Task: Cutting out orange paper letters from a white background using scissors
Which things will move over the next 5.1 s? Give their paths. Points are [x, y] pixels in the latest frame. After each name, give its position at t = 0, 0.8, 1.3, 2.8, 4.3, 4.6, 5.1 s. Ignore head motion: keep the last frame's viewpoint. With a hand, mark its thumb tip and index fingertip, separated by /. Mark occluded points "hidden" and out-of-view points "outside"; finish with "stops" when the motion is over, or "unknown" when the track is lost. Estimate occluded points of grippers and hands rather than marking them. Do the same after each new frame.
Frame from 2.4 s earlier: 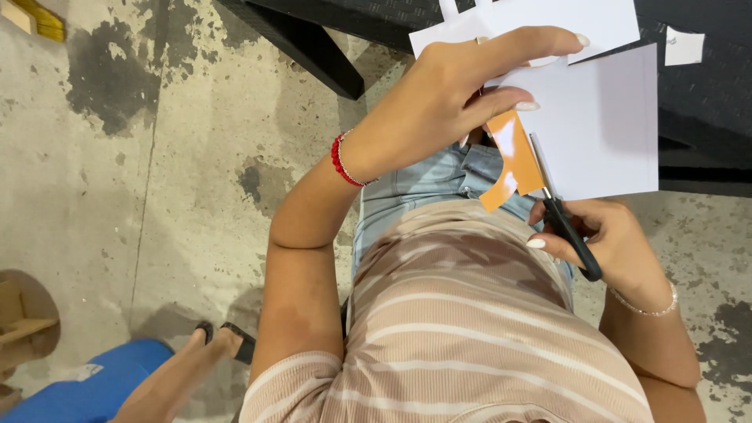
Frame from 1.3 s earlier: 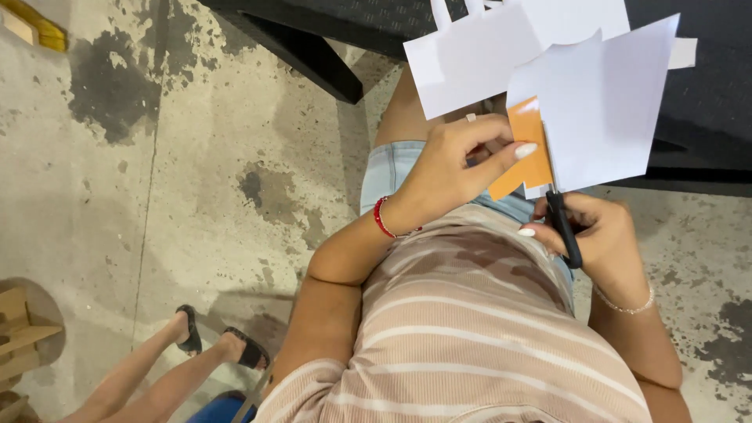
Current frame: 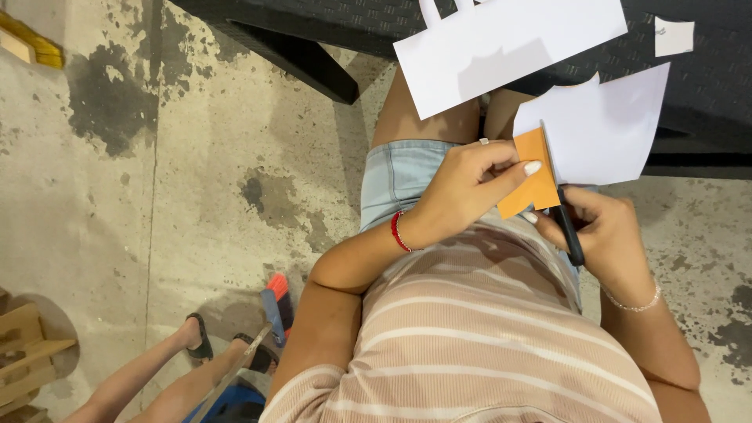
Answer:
black-handled scissors: [559, 196] [557, 201] [557, 196] [612, 38] [622, 37] [619, 37] [607, 30]
orange paper letter: [536, 179] [533, 195] [536, 191] outside outside outside outside
white paper backing sheet: [597, 129] [589, 137] [591, 135] outside stops
left hand: [533, 164]/[501, 187] [531, 159]/[521, 188] [531, 159]/[509, 189] outside outside outside outside
right hand: [536, 220]/[540, 216] [540, 237]/[576, 234] [538, 226]/[561, 229] [582, 73]/[571, 65] [567, 75]/[574, 54] [568, 73]/[575, 58] [561, 61]/[570, 67]

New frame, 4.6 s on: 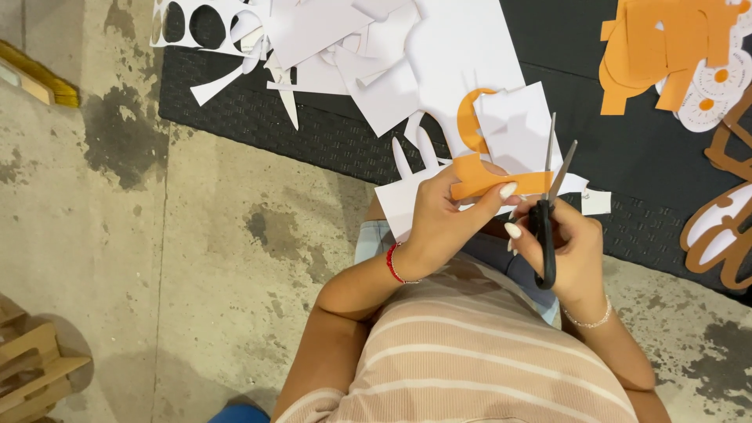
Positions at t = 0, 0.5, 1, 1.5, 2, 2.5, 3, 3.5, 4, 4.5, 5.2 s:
black-handled scissors: [546, 204] [539, 192] [597, 178] [567, 174] [535, 177] [517, 200] [516, 199] [517, 198] [517, 194] [512, 189] [570, 188]
orange paper letter: [491, 181] [483, 169] [488, 185] [491, 155] [477, 168] [481, 188] [483, 191] [485, 191] [487, 189] [485, 187] [477, 195]
left hand: [509, 191]/[510, 172] [505, 181]/[502, 164] [496, 200]/[494, 152] [480, 161]/[475, 169] [467, 169]/[472, 157] [473, 178]/[476, 175] [476, 182]/[477, 180] [479, 180]/[480, 183] [478, 179]/[479, 180] [476, 176]/[479, 176] [472, 195]/[468, 196]
right hand: [508, 226]/[514, 213] [505, 212]/[513, 214] [530, 202]/[546, 186] [550, 192]/[524, 199] [525, 206]/[503, 183] [502, 228]/[506, 228] [502, 230]/[506, 227] [503, 229]/[504, 224] [504, 227]/[508, 226] [486, 219]/[500, 229] [504, 208]/[530, 191]

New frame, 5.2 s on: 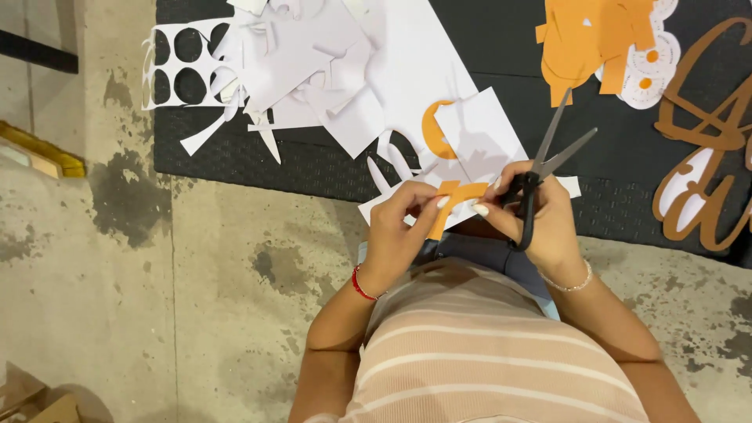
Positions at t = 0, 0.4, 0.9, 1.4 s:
black-handled scissors: [533, 177] [585, 205] [677, 250] [620, 230]
orange paper letter: [452, 199] [508, 92] [585, 35] [585, 35]
white paper strip with tabs: [429, 188] [429, 188] [429, 188] [402, 192]
left hand: [444, 198]/[441, 199] [501, 92]/[496, 81] [467, 132]/[464, 87] [344, 202]/[367, 186]
right hand: [478, 206]/[499, 186] [525, 225]/[545, 211] [617, 251]/[622, 248] [559, 237]/[569, 226]

